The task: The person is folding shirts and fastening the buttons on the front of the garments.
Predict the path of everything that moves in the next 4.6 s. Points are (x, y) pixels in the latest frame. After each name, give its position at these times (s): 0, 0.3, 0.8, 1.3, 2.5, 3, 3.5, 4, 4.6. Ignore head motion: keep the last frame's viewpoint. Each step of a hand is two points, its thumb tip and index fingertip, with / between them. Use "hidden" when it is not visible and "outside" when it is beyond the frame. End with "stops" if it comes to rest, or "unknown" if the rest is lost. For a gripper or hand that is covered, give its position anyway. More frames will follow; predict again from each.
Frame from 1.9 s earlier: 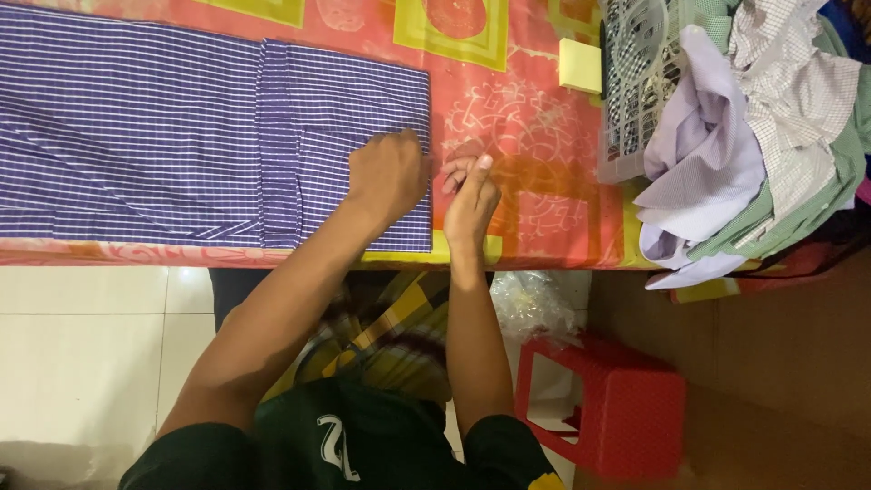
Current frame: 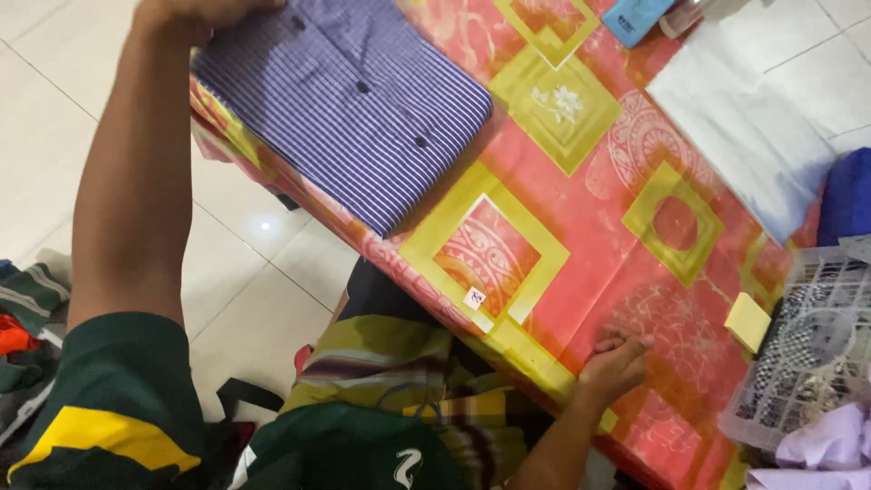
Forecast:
purple striped button-up shirt: (340, 102) (347, 100) (429, 155) (518, 229) (508, 225) stops
left hand: (277, 12)/(272, 15) (286, 16)/(257, 6) (382, 95)/(374, 101) (475, 177)/(469, 155) (533, 195)/(527, 149) (534, 194)/(529, 149) (533, 195)/(530, 149) (529, 194)/(531, 156) (563, 268)/(573, 233)
right hand: (653, 341)/(603, 334) (654, 339)/(606, 331) (626, 323)/(600, 320) (564, 288)/(604, 262) (651, 222)/(627, 226) (577, 230)/(601, 205) (615, 241)/(643, 219) (585, 264)/(602, 234) (542, 281)/(581, 249)

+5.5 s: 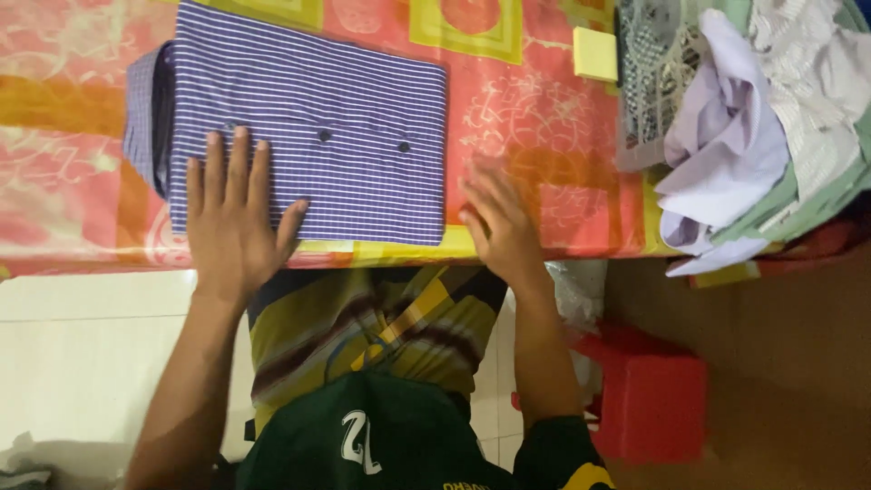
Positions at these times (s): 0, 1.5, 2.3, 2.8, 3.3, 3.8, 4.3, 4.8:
purple striped button-up shirt: (297, 132) (328, 77) (353, 122) (349, 51) (351, 40) (347, 35) stops
left hand: (306, 202)/(264, 139) (241, 148)/(154, 138) (313, 122)/(249, 76) (320, 22)/outside outside/(327, 13) outside outside outside
right hand: (463, 211)/(456, 180) (495, 50)/(500, 12) (458, 193)/(454, 191) (366, 20)/(398, 42) outside/(393, 17) (374, 4)/(384, 4) outside outside

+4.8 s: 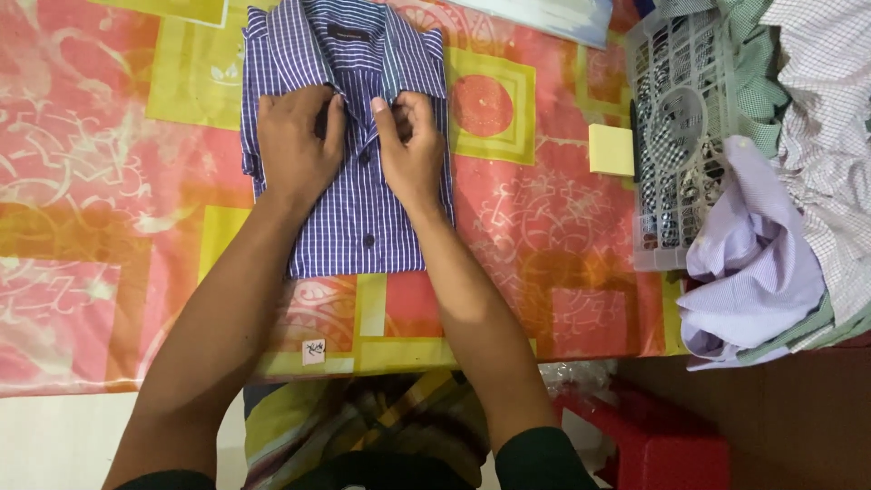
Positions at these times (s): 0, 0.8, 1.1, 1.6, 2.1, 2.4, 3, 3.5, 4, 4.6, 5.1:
left hand: (336, 97)/(336, 108) (333, 88)/(318, 78) (344, 92)/(335, 87) (355, 96)/(337, 93) (353, 96)/(340, 94) (353, 101)/(344, 96) (351, 103)/(345, 93) (348, 101)/(349, 94) (362, 105)/(348, 101) (346, 107)/(340, 95) (342, 104)/(340, 105)
right hand: (378, 105)/(389, 107) (407, 92)/(405, 104) (400, 101)/(399, 102) (396, 94)/(402, 102) (366, 106)/(373, 110) (362, 109)/(371, 107) (366, 108)/(366, 97) (386, 106)/(370, 92) (376, 110)/(360, 89) (374, 112)/(361, 101) (363, 113)/(362, 107)

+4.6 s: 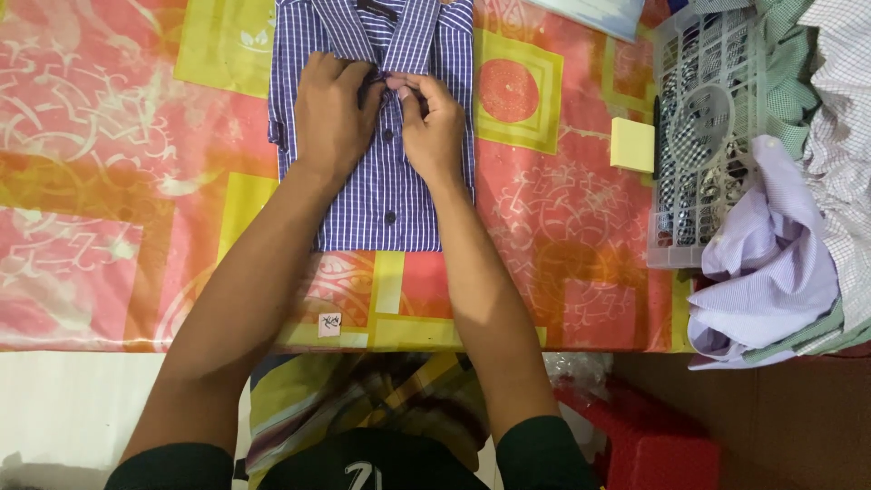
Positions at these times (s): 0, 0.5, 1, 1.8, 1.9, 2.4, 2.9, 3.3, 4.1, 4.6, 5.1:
left hand: (376, 83)/(371, 71) (374, 80)/(371, 81) (373, 78)/(380, 75) (366, 83)/(381, 76) (365, 84)/(380, 76) (361, 83)/(377, 71) (360, 82)/(377, 69) (365, 75)/(353, 56) (369, 79)/(345, 60) (370, 80)/(359, 70) (367, 81)/(380, 76)
right hand: (405, 90)/(393, 78) (393, 90)/(394, 84) (392, 86)/(393, 86) (394, 89)/(404, 79) (395, 87)/(404, 79) (403, 82)/(408, 86) (405, 84)/(407, 81) (395, 83)/(403, 78) (391, 85)/(393, 79) (393, 78)/(395, 74) (386, 87)/(387, 82)

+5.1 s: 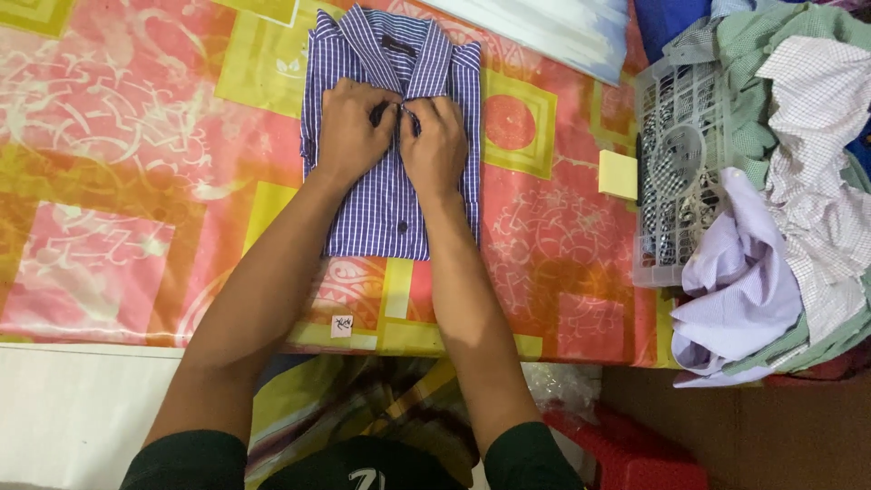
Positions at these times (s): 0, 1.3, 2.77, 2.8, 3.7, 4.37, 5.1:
left hand: (392, 106)/(403, 103) (389, 112)/(391, 111) (392, 103)/(377, 112) (394, 104)/(386, 111) (397, 96)/(395, 96) (394, 96)/(399, 96) (392, 93)/(405, 95)

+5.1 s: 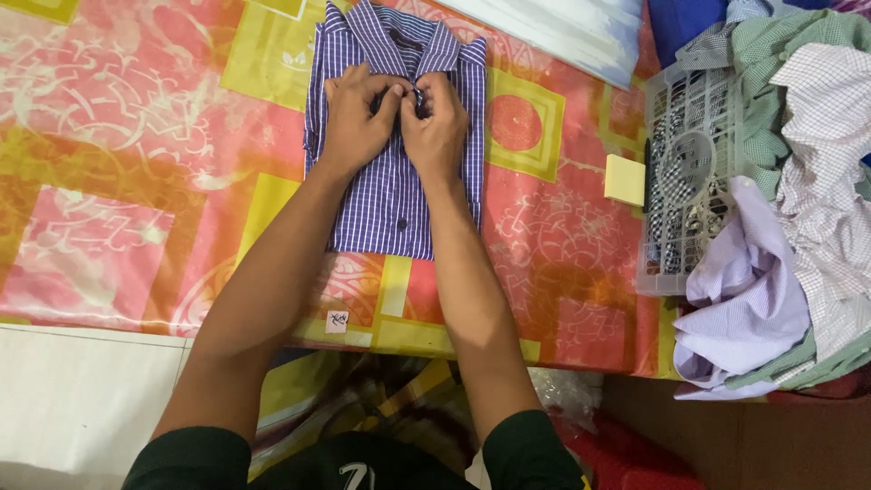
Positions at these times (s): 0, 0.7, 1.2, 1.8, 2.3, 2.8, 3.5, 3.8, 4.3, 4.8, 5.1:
left hand: (398, 86)/(412, 88) (395, 88)/(408, 88) (394, 90)/(403, 90) (395, 91)/(405, 93) (393, 94)/(398, 99) (395, 94)/(412, 91) (402, 97)/(400, 91) (397, 97)/(398, 93) (397, 89)/(396, 101) (395, 90)/(399, 94) (396, 96)/(398, 89)
right hand: (410, 92)/(417, 92) (417, 92)/(417, 92) (414, 93)/(413, 89) (414, 94)/(406, 96) (418, 93)/(403, 98) (418, 92)/(407, 88) (424, 103)/(423, 77) (411, 103)/(422, 77) stops

